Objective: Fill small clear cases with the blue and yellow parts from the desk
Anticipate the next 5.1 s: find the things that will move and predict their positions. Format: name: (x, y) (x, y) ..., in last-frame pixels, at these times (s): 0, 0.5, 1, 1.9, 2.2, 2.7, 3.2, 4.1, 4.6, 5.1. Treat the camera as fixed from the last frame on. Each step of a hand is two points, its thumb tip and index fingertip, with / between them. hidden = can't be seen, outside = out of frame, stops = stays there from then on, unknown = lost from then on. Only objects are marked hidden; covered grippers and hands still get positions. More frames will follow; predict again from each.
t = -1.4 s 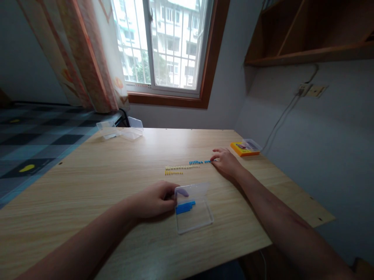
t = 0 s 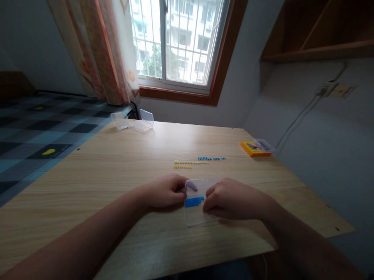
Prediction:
small blue part: hidden (206, 210) (202, 207) (202, 205) (201, 205) (200, 205) hidden hidden hidden hidden
left hand: (187, 199)/(186, 201) (187, 200)/(188, 202) (188, 199)/(190, 202) (187, 200)/(188, 202) (188, 200)/(189, 202) (189, 200)/(190, 203) (189, 199)/(191, 202) (189, 200)/(194, 201) stops
right hand: (212, 212)/(212, 219) (216, 209)/(214, 216) (212, 207)/(215, 214) (213, 206)/(215, 215) (213, 208)/(216, 216) (212, 210)/(216, 217) (222, 194)/(217, 200) (211, 157)/(209, 156) (209, 158)/(206, 155) (204, 160)/(199, 158)

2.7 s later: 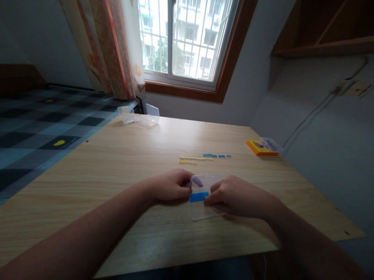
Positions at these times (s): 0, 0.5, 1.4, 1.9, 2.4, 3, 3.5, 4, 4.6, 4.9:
right hand: (216, 205)/(220, 212) (228, 190)/(223, 196) (215, 154)/(213, 152) (214, 155)/(211, 152) (209, 157)/(204, 154) (204, 150)/(201, 148) (200, 152)/(199, 151) (200, 154)/(199, 153) (200, 153)/(198, 153) (208, 147)/(207, 146)

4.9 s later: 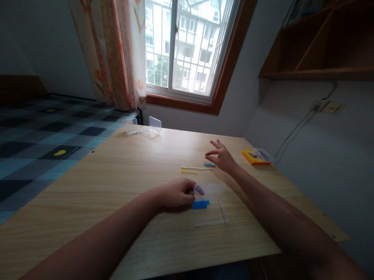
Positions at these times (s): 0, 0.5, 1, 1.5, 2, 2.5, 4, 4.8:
small blue part: (206, 158) (242, 218) (211, 211) (212, 211) (209, 207) (209, 207) hidden hidden
right hand: (207, 158)/(206, 157) (242, 219)/(238, 220) (215, 213)/(211, 214) (220, 215)/(214, 218) (216, 211)/(210, 215) (215, 210)/(211, 215) (233, 171)/(226, 171) (218, 168)/(217, 168)

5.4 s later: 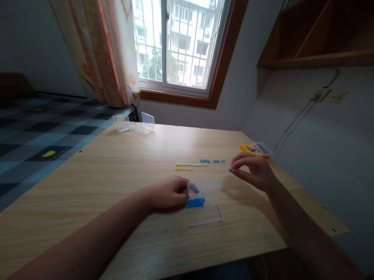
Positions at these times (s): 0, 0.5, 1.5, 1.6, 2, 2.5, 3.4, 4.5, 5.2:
small blue part: (230, 170) (210, 211) (208, 209) (208, 209) (207, 205) (205, 204) (205, 204) hidden hidden
small blue part: hidden hidden hidden hidden hidden hidden hidden (210, 162) (215, 167)
right hand: (231, 172)/(231, 173) (216, 213)/(214, 217) (212, 209)/(210, 213) (213, 209)/(211, 214) (214, 207)/(216, 213) (212, 205)/(211, 211) (212, 205)/(207, 209) (215, 164)/(209, 160) (216, 168)/(215, 167)

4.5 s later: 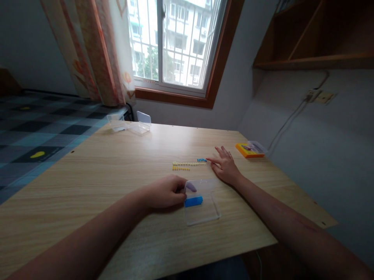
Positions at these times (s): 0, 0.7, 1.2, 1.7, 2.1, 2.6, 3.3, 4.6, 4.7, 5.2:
small blue part: (207, 161) (212, 166) (214, 169) (219, 165) (215, 208) (206, 210) (204, 205) stops
right hand: (212, 164)/(206, 160) (213, 168)/(212, 167) (215, 168)/(213, 168) (219, 166)/(218, 166) (219, 209)/(216, 211) (213, 210)/(208, 214) (213, 208)/(209, 212) (213, 207)/(215, 214) stops

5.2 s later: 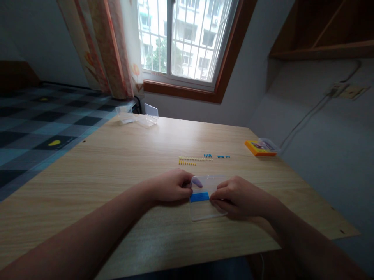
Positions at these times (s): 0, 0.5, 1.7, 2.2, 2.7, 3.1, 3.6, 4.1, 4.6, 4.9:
left hand: (193, 194)/(191, 197) (195, 194)/(194, 197) (193, 191)/(197, 187) (188, 192)/(189, 191) unknown
right hand: (219, 203)/(223, 210) (232, 182)/(228, 186) (225, 155)/(221, 145) (231, 150)/(225, 142) (214, 155)/(209, 151) (208, 156)/(205, 153) (208, 156)/(205, 154) (209, 157)/(206, 156) (210, 157)/(209, 157) (216, 152)/(214, 153)

